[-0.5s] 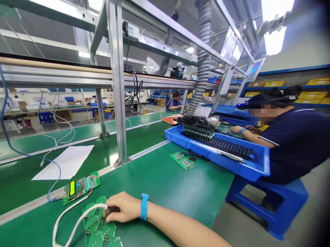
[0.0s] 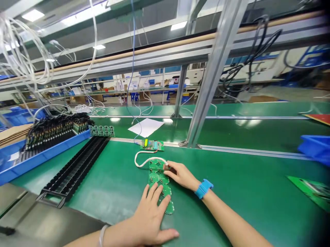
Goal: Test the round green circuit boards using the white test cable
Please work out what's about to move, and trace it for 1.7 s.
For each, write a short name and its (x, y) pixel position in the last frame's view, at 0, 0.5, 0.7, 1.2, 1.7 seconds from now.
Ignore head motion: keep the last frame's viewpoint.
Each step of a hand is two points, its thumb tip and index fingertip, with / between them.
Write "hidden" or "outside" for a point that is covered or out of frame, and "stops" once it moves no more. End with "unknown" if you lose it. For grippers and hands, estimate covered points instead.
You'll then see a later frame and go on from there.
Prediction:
left hand: (178, 236)/(171, 195) (168, 199)/(167, 194) (168, 200)/(169, 195) (175, 224)/(170, 195) (173, 222)/(170, 197)

